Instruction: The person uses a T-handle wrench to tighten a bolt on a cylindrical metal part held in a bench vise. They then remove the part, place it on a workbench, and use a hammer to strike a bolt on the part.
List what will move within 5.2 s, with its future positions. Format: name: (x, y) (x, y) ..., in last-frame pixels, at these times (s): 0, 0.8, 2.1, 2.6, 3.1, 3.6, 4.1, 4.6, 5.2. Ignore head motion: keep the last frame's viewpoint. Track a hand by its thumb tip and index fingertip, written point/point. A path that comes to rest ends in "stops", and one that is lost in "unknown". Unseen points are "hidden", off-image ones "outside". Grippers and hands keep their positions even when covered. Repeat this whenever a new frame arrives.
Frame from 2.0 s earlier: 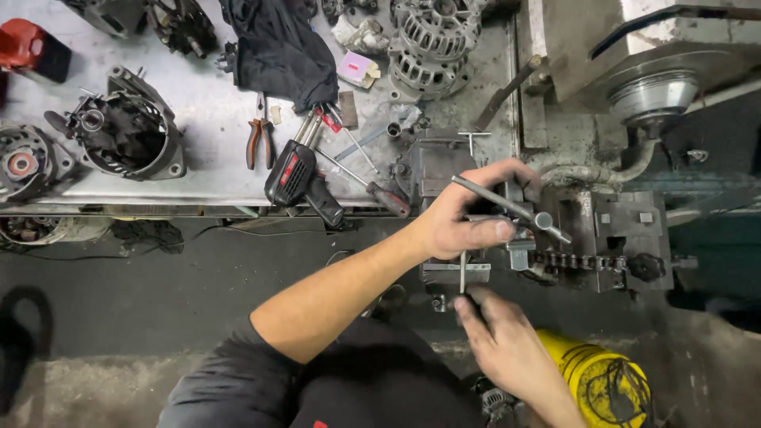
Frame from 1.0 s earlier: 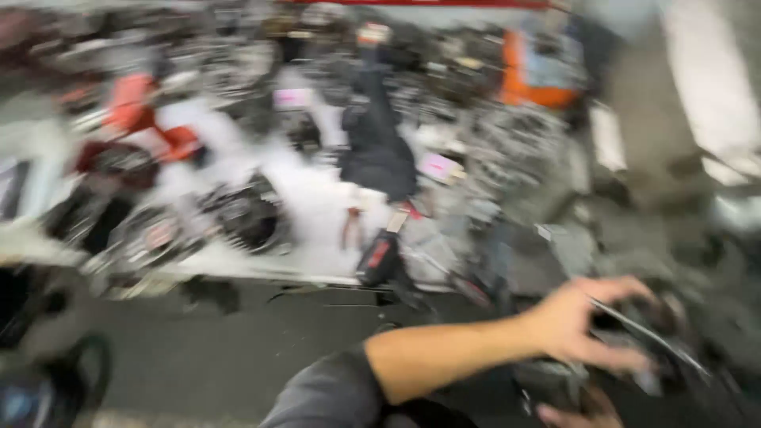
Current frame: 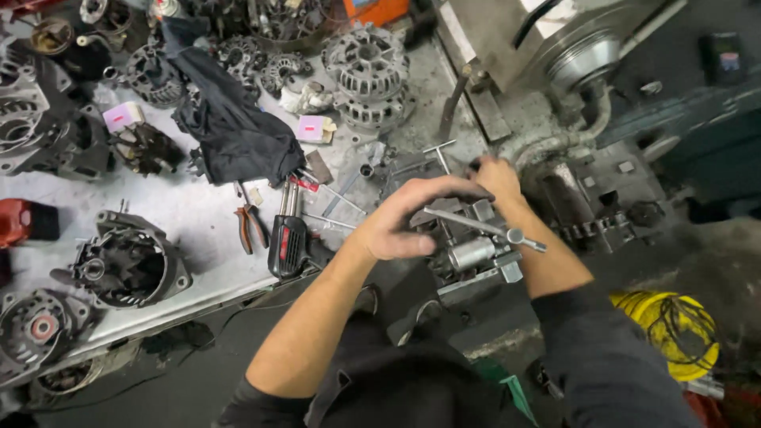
steel puller with sliding T-handle: (499, 235) hidden hidden (479, 199) (469, 188) (478, 203) (480, 208) (489, 208) (477, 193)
silver cylindrical socket: (471, 253) (471, 253) hidden (474, 243) (473, 238) (473, 243) (467, 244) (475, 237) (475, 236)
left hand: (424, 242)/(474, 195) (454, 224)/(482, 193) (459, 230)/(478, 202) (455, 232)/(471, 203) (456, 231)/(472, 202) (456, 235)/(471, 204) (465, 236)/(489, 204) (467, 226)/(479, 201) (466, 231)/(482, 202)
right hand: (466, 171)/(473, 165) (477, 188)/(516, 179) (438, 251)/(452, 205) (487, 222)/(545, 173) (466, 260)/(461, 199) (487, 185)/(510, 128) (514, 214)/(505, 162) (513, 269)/(501, 205) (488, 259)/(483, 202)

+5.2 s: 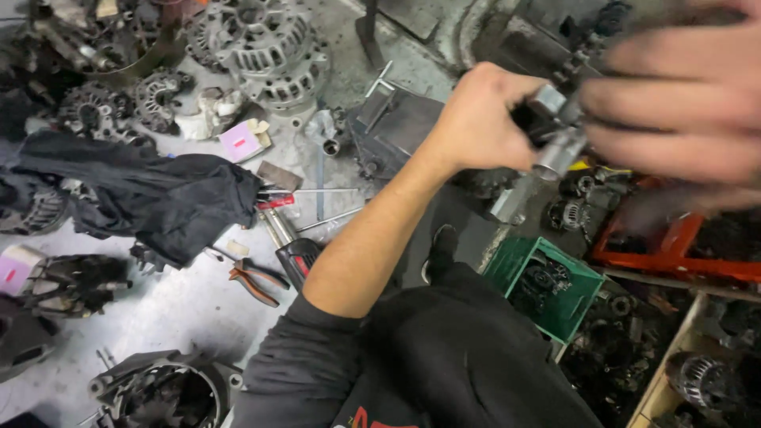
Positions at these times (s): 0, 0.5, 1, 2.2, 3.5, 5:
steel puller with sliding T-handle: (564, 112) (562, 120) hidden (573, 122) (559, 141) (597, 195)
silver cylindrical socket: (559, 156) (555, 174) (559, 161) (545, 167) hidden (575, 217)
left hand: (554, 158)/(554, 116) (547, 161)/(554, 119) (548, 155)/(552, 115) (534, 159)/(544, 124) (529, 168)/(528, 142) (538, 211)/(491, 167)
right hand: (599, 173)/(567, 117) (575, 197)/(621, 137) (587, 110)/(534, 79) (599, 172)/(604, 57) (528, 256)/(564, 230) (572, 109)/(564, 114)

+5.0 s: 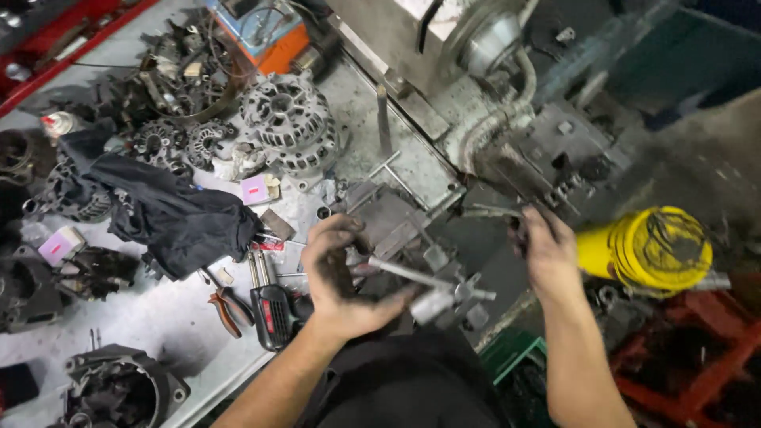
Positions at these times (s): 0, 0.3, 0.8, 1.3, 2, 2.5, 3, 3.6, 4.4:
steel puller with sliding T-handle: (452, 291) (457, 243) (448, 233) (450, 241) (441, 249) (441, 249) (447, 232) (449, 226) (448, 234)
silver cylindrical socket: (430, 306) (432, 262) (426, 254) (431, 261) (425, 269) (431, 268) (441, 253) (445, 246) (443, 253)
thin steel wrench with dark grip: (499, 214) (477, 300) hidden hidden hidden hidden hidden hidden hidden
left hand: (415, 294)/(359, 244) (397, 283)/(374, 252) (403, 257)/(410, 204) (406, 258)/(406, 224) (401, 266)/(410, 231) (403, 265)/(408, 231) (410, 259)/(427, 217) (412, 252)/(430, 212) (411, 261)/(431, 214)
right hand: (523, 216)/(519, 218) (482, 317)/(490, 285) (440, 280)/(471, 254) (444, 282)/(461, 249) (426, 283)/(435, 259) (422, 293)/(426, 276) (417, 310)/(419, 286) (406, 300)/(417, 291) (420, 287)/(436, 277)

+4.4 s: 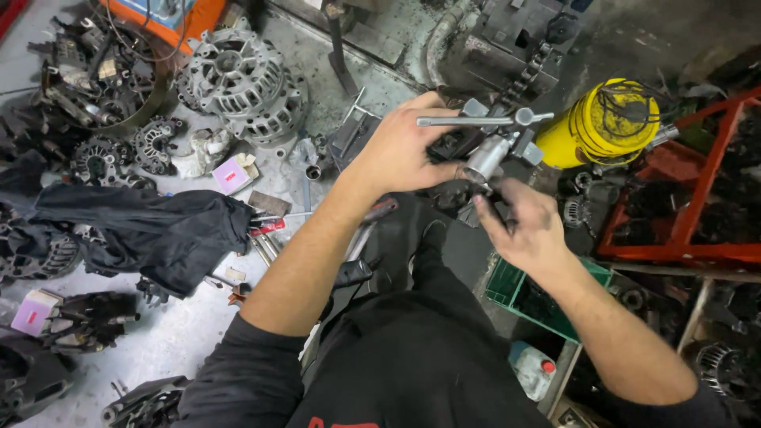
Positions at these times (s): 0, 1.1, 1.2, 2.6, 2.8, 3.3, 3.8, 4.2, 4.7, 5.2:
steel puller with sliding T-handle: (508, 126) (486, 121) (483, 120) (471, 114) stops
silver cylindrical socket: (487, 158) (464, 176) (461, 176) (473, 167) (473, 167) (466, 171) (461, 175) (460, 180) (456, 188) (461, 186)
thin steel wrench with dark grip: hidden hidden hidden (476, 254) (494, 240) (493, 221) (495, 216) (498, 214) (492, 212) (491, 215)
left hand: (462, 176)/(468, 119) (505, 228)/(463, 125) (509, 236)/(472, 128) (470, 228)/(472, 225) (468, 213)/(469, 218) (468, 198)/(463, 210) (473, 197)/(470, 195) (471, 197)/(468, 204) (467, 203)/(465, 199) (469, 203)/(468, 191)
right hand: (478, 200)/(491, 183) (490, 169)/(492, 182) (492, 181)/(487, 178) (470, 269)/(473, 240) (489, 258)/(493, 265) (502, 229)/(494, 266) (501, 224)/(519, 256) (492, 223)/(500, 253) (490, 223)/(506, 216) (518, 212)/(517, 240)

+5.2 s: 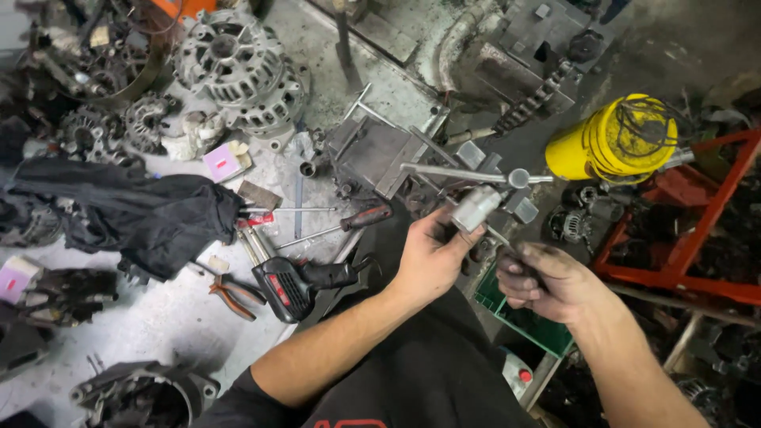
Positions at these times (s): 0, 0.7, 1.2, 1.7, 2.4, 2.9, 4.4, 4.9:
steel puller with sliding T-handle: (502, 181) (502, 181) (502, 181) (502, 181) (514, 182) (503, 181) (512, 204) (505, 185)
silver cylindrical socket: (476, 208) (470, 202) (464, 188) (383, 180) (271, 167) stops
thin steel wrench with dark grip: (502, 241) (504, 242) (498, 232) (482, 217) (505, 230) (515, 218) hidden hidden
left hand: (481, 227)/(481, 213) (477, 221)/(479, 208) (474, 211)/(482, 207) (461, 210)/(467, 211) (507, 215)/(490, 170) (483, 219)/(478, 164) (476, 226)/(493, 187) (489, 214)/(495, 166)
right hand: (531, 244)/(525, 270) (535, 257)/(514, 249) (499, 258)/(516, 236) (510, 238)/(503, 231) (524, 252)/(529, 242) (537, 228)/(531, 223) (640, 177)/(629, 166) (527, 294)/(498, 252)

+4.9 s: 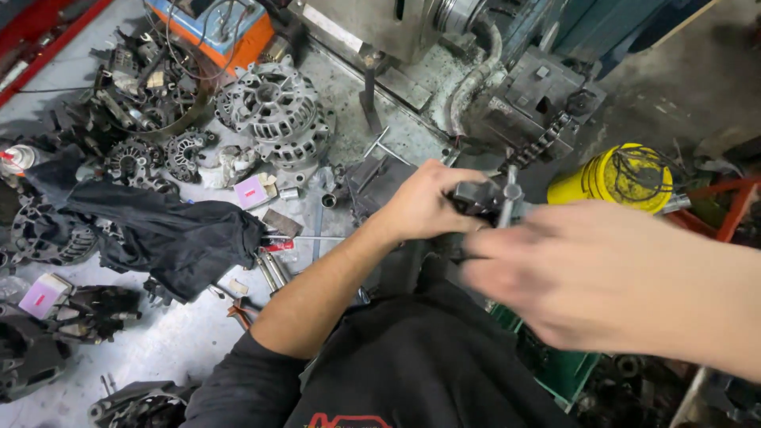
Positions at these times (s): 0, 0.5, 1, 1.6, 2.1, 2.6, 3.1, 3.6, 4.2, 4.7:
steel puller with sliding T-handle: (497, 196) (509, 190) (510, 215) (440, 282) (497, 211) (507, 197) (517, 183) (510, 204) (496, 199) (504, 189)
left hand: (487, 236)/(492, 194) (495, 232)/(497, 184) (495, 253)/(504, 204) (443, 285)/(466, 275) (490, 244)/(494, 201) (501, 232)/(504, 181) (509, 228)/(506, 181) (510, 242)/(508, 196) (502, 214)/(501, 176) (501, 212)/(495, 173)
right hand: (520, 303)/(494, 263) (482, 252)/(524, 231) (534, 299)/(552, 262) (550, 235)/(550, 207) (499, 287)/(498, 258) (455, 282)/(458, 275) (461, 300)/(472, 297) (522, 197)/(557, 157) (484, 231)/(506, 197) (504, 231)/(550, 209)

